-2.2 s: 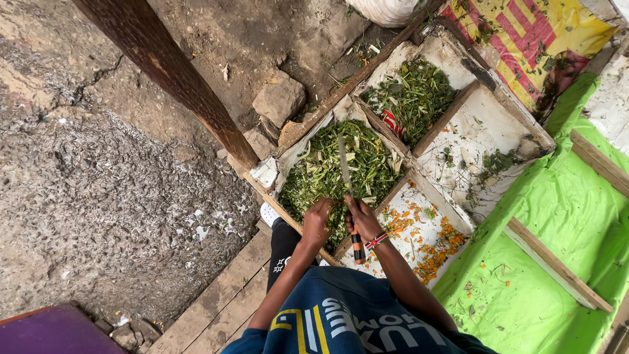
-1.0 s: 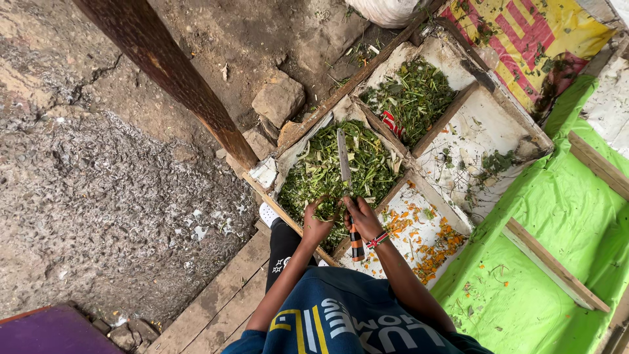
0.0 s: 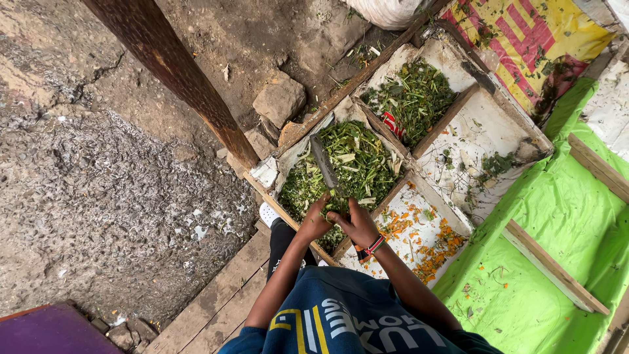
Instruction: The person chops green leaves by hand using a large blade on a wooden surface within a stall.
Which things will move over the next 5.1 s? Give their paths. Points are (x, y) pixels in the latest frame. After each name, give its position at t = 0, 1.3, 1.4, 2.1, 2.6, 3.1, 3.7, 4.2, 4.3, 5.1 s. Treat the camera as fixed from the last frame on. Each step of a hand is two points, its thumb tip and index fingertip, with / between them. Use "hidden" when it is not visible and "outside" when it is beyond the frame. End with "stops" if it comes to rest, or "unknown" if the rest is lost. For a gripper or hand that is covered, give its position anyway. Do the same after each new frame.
large knife with orange and black handle: (337, 194) (335, 196) (335, 194) (341, 192) (337, 195) (337, 194) (338, 195) (337, 203) (340, 203) (360, 184)
handful of green leaves: (333, 206) (330, 201) (331, 202) (334, 200) (335, 204) (336, 203) (334, 204) (329, 202) (329, 201) (309, 191)
left hand: (337, 216)/(337, 199) (329, 210)/(325, 185) (330, 213)/(326, 186) (335, 210)/(329, 184) (338, 214)/(332, 185) (340, 215)/(332, 183) (337, 213)/(321, 181) (327, 201)/(317, 182) (327, 205)/(318, 178) (325, 185)/(314, 183)
right hand: (330, 216)/(345, 207) (333, 207)/(339, 218) (335, 207)/(338, 215) (337, 208)/(345, 199) (335, 210)/(344, 211) (335, 210)/(342, 211) (337, 207)/(344, 218) (341, 201)/(342, 221) (342, 200)/(342, 218) (346, 197)/(360, 190)

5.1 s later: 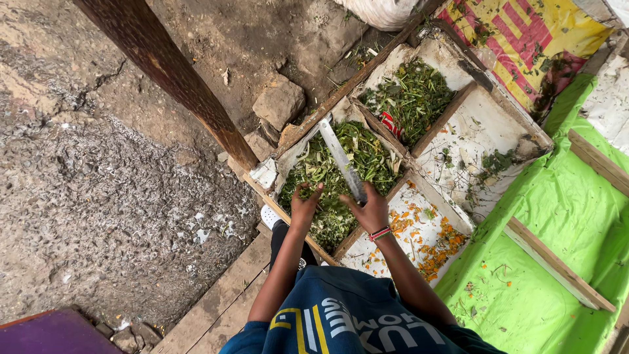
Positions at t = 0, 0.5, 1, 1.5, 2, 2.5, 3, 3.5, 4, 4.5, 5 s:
large knife with orange and black handle: (355, 183) (341, 188) (341, 188) (336, 193) (333, 200) (337, 196) (334, 197) (337, 201) (337, 201) (340, 213) (365, 211)
handful of green leaves: (306, 194) (317, 204) (317, 195) (328, 204) (329, 206) (326, 203) (327, 207) (331, 210) (332, 213) (335, 215) (300, 206)
left hand: (321, 186)/(310, 185) (319, 188)/(319, 191) (330, 204)/(314, 179) (332, 213)/(321, 176) (330, 206)/(313, 181) (338, 208)/(308, 176) (334, 212)/(312, 177) (323, 191)/(312, 177) (330, 203)/(308, 177) (331, 205)/(312, 178) (315, 195)/(297, 177)
right hand: (342, 197)/(356, 189) (323, 204)/(339, 197) (335, 210)/(344, 201) (332, 206)/(339, 211) (337, 202)/(344, 221) (332, 213)/(341, 207) (330, 210)/(340, 215) (339, 203)/(335, 217) (340, 205)/(339, 220) (344, 206)/(347, 225) (365, 203)/(360, 222)

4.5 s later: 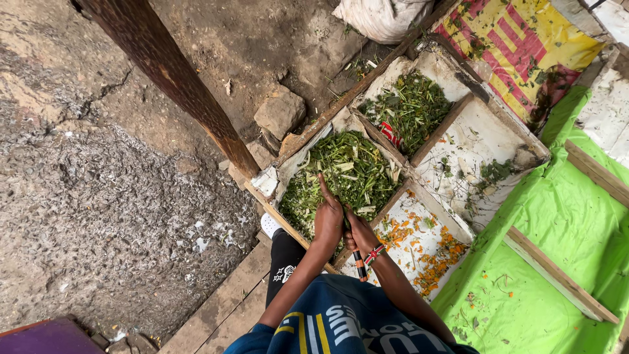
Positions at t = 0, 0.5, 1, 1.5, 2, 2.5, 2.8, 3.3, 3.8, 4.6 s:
large knife with orange and black handle: (344, 214) (370, 214) (354, 187) (345, 190) (360, 179) (295, 195) (296, 187) (307, 200) (321, 194) (333, 184)
handful of green leaves: (339, 216) (304, 205) (334, 198) (336, 202) (329, 204) (281, 212) (279, 219) (307, 220) (321, 217) (319, 199)
left hand: (335, 206)/(318, 178) (320, 195)/(302, 177) (344, 216)/(332, 180) (351, 216)/(330, 177) (338, 219)/(321, 187) (293, 215)/(281, 196) (294, 213)/(278, 199) (320, 229)/(306, 202) (335, 242)/(321, 213) (318, 182)/(325, 194)
right hand: (349, 208)/(351, 227) (370, 205)/(364, 224) (349, 204)/(356, 199) (342, 207)/(350, 209) (349, 198)/(355, 203) (299, 216)/(309, 211) (300, 205)/(307, 196) (307, 230)/(316, 215) (322, 220)/(321, 212) (323, 204)/(332, 205)

